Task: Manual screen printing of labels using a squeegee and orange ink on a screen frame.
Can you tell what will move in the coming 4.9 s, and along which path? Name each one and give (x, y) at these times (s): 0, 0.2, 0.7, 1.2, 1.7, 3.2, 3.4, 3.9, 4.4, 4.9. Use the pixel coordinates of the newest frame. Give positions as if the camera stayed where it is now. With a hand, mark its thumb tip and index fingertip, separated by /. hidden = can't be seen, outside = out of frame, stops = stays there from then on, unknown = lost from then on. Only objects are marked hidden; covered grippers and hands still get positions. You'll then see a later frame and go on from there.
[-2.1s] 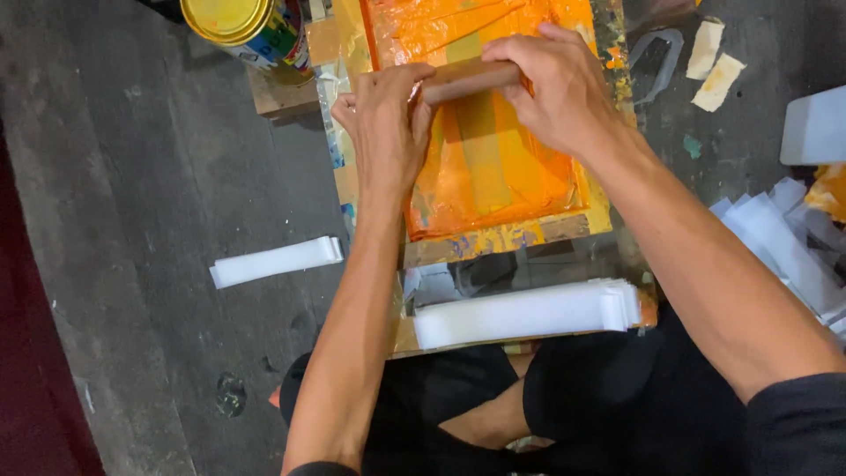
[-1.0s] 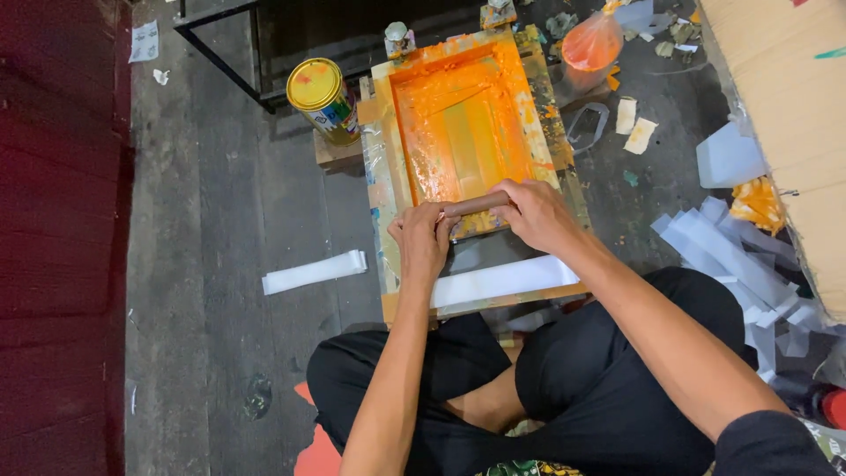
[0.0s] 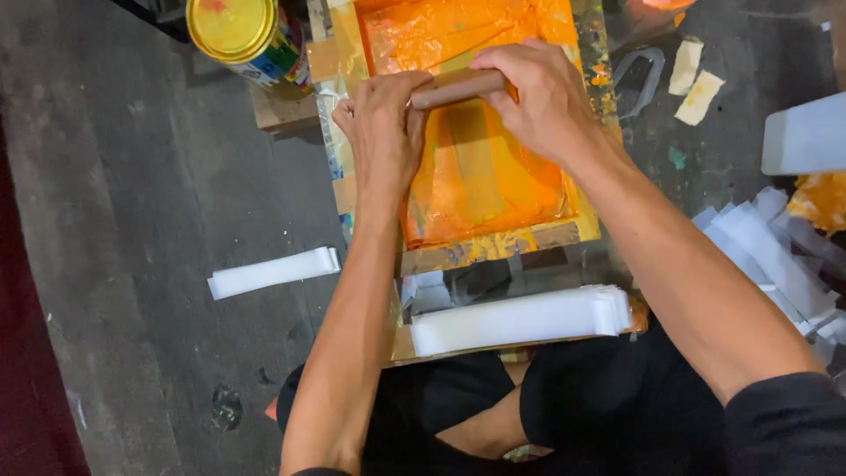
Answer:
wooden squeegee: (457, 87) (469, 112) (482, 226) (481, 239) (484, 243) (486, 230) (485, 235) (484, 235) (458, 113) (474, 179)
left hand: (428, 103)/(430, 77) (435, 127)/(437, 100) (444, 244)/(455, 223) (452, 248)/(458, 240) (440, 247)/(459, 234) (445, 245)/(458, 229) (446, 246)/(459, 234) (443, 247)/(458, 233) (422, 129)/(432, 109) (429, 195)/(445, 173)
right hand: (491, 92)/(479, 66) (500, 111)/(482, 97) (516, 234)/(506, 213) (506, 248)/(507, 238) (511, 242)/(500, 232) (514, 240)/(509, 224) (513, 248)/(509, 233) (514, 244)/(509, 229) (493, 115)/(481, 93) (508, 178)/(484, 170)

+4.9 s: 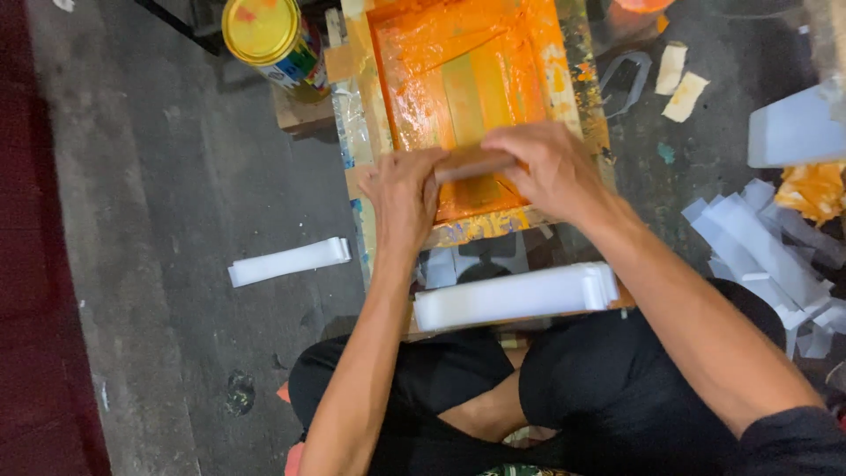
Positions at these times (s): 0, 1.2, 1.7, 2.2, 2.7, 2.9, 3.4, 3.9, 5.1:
wooden squeegee: (473, 161) (482, 215) (465, 145) (466, 117) (483, 215) (484, 217) (485, 218) (470, 169) (485, 221)
left hand: (433, 177)/(448, 156) (450, 230)/(460, 223) (431, 161)/(446, 144) (429, 129)/(436, 107) (444, 230)/(457, 214) (451, 235)/(461, 224) (445, 237)/(458, 224) (434, 185)/(451, 165) (448, 237)/(463, 225)
right hand: (504, 161)/(482, 152) (507, 221)/(500, 210) (496, 140)/(477, 127) (497, 117)/(476, 104) (516, 220)/(505, 205) (512, 224)/(508, 212) (512, 226)/(518, 223) (502, 171)/(490, 161) (515, 230)/(514, 223)

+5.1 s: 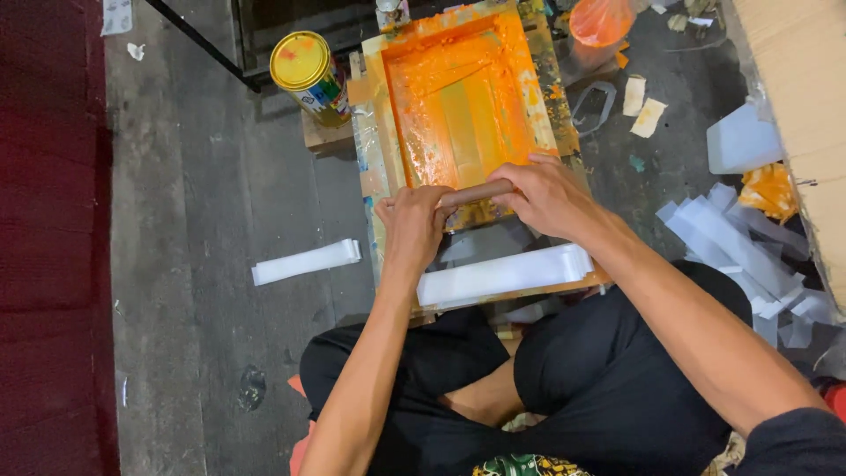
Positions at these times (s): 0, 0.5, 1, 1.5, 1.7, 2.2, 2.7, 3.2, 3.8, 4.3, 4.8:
wooden squeegee: (475, 193) (475, 195) (464, 157) (458, 106) (466, 156) (473, 191) (469, 197) (548, 125) (537, 142) (537, 133) (537, 133)
wooden screen frame with orange ink: (460, 111) (460, 111) (460, 111) (460, 111) (460, 111) (460, 111) (460, 111) (460, 111) (460, 118) (463, 99) (466, 71)
translucent white label strip: hidden hidden hidden hidden hidden hidden hidden hidden hidden (480, 204) (476, 176)
left hand: (444, 211)/(456, 197) (441, 214)/(454, 205) (432, 169)/(448, 157) (423, 115)/(432, 95) (432, 163)/(445, 148) (444, 209)/(454, 199) (442, 210)/(451, 198) (448, 200)/(401, 168) (451, 227)/(396, 178) (420, 202)/(362, 162) (399, 143)/(330, 105)
right hand: (499, 199)/(498, 193) (497, 197)/(500, 197) (496, 150)/(480, 146) (489, 106)/(465, 92) (497, 157)/(478, 142) (496, 194)/(493, 190) (482, 204)/(475, 192) (542, 143)/(565, 121) (534, 157)/(572, 119) (510, 236)/(511, 236) (495, 234)/(489, 221)

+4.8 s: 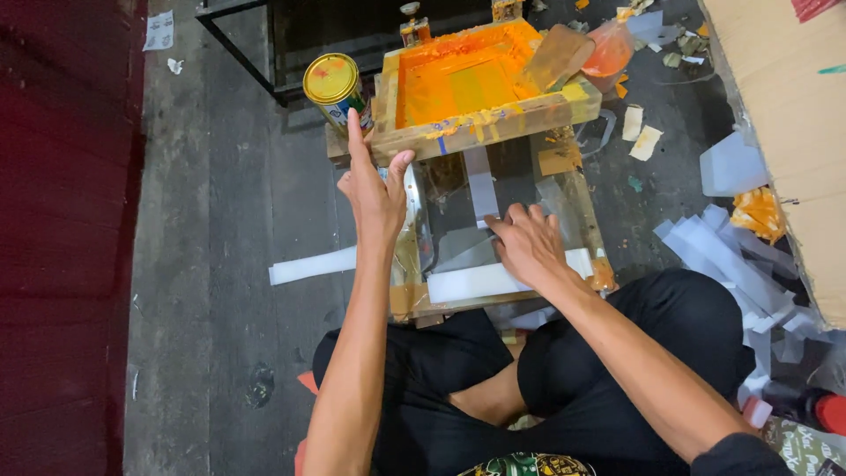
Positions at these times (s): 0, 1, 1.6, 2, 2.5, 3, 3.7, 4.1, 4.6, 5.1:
wooden screen frame with orange ink: (476, 86) (468, 127) stops
translucent white label strip: (481, 185) (507, 235) (341, 227) (318, 237) (333, 239) (323, 235) (316, 257) stops
translucent white label strip: hidden hidden hidden hidden hidden hidden hidden (497, 266) (509, 258) (513, 252)
left hand: (411, 147)/(349, 108) (436, 230)/(384, 185) (340, 238)/(337, 236) (289, 242)/(285, 236) (302, 243)/(285, 235) (299, 238)/(276, 230) (486, 281)/(461, 246) (488, 286)/(466, 254) (485, 289)/(460, 254) (518, 257)/(519, 245)
right hand: (498, 242)/(492, 230) (552, 204)/(547, 187) (360, 212)/(341, 196) (367, 219)/(357, 205) (378, 224)/(382, 214) (358, 210)/(361, 206) (518, 253)/(518, 240) (526, 250)/(525, 250) (546, 239)/(545, 236) (527, 248)/(522, 247)

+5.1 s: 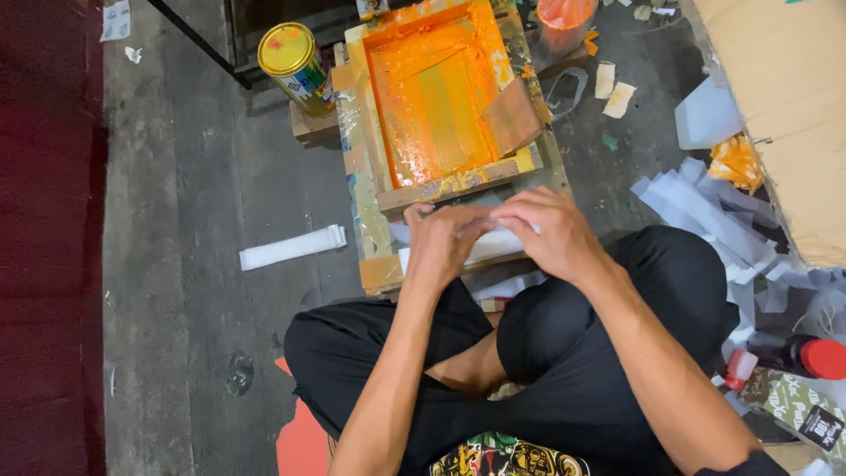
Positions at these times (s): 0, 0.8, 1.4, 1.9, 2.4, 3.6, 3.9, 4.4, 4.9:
wooden screen frame with orange ink: (440, 100) (440, 100) (436, 94) (443, 71) (448, 51) (445, 49) (446, 49) (448, 91) (443, 104)
translucent white label strip: (486, 225) (478, 213) (496, 206) (487, 177) (455, 161) (453, 150) (453, 151) (463, 190) hidden
left hand: (493, 229)/(493, 217) (415, 218)/(425, 215) (397, 214)/(375, 200) (371, 169)/(352, 146) (358, 130)/(339, 110) (358, 124)/(337, 105) (359, 123)/(338, 105) (393, 201)/(374, 184) (431, 225)/(417, 203)
right hand: (500, 219)/(495, 218) (538, 200)/(542, 169) (574, 200)/(551, 192) (527, 201)/(521, 176) (481, 220)/(475, 207) (472, 218)/(462, 196) (471, 218)/(461, 196) (532, 225)/(505, 213) (511, 268)/(501, 226)

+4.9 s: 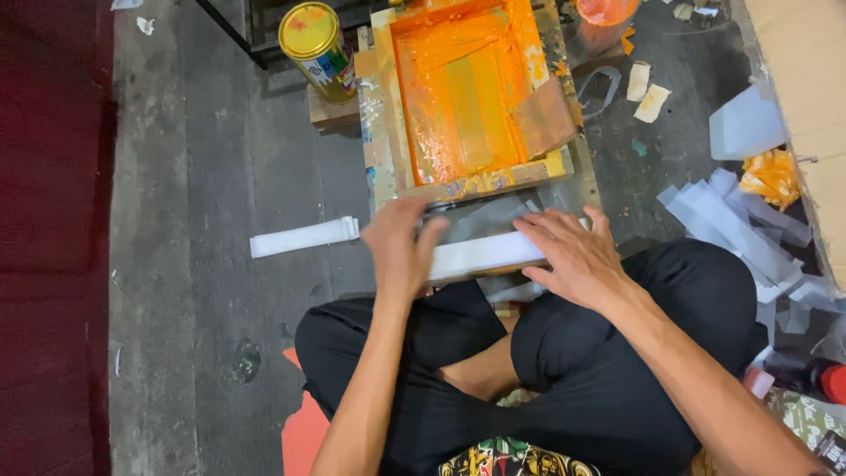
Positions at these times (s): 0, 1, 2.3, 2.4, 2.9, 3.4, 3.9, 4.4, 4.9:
wooden squeegee: (543, 118) (543, 118) (543, 118) (543, 118) (543, 118) (543, 118) (469, 68) (452, 62) (473, 151)
left hand: (448, 220)/(433, 197) (446, 247)/(452, 221) (467, 268)/(455, 231) (470, 274)/(456, 231) (450, 230)/(453, 221) (404, 192)/(422, 198) (435, 120)/(425, 103) (435, 106)/(442, 89) (462, 179)/(455, 166)
right hand: (527, 268)/(519, 225) (555, 237)/(542, 218) (541, 251)/(531, 218) (537, 257)/(526, 217) (521, 262)/(516, 217) (556, 154)/(581, 128) (490, 107)/(491, 82) (475, 98)/(469, 74) (491, 171)/(488, 145)

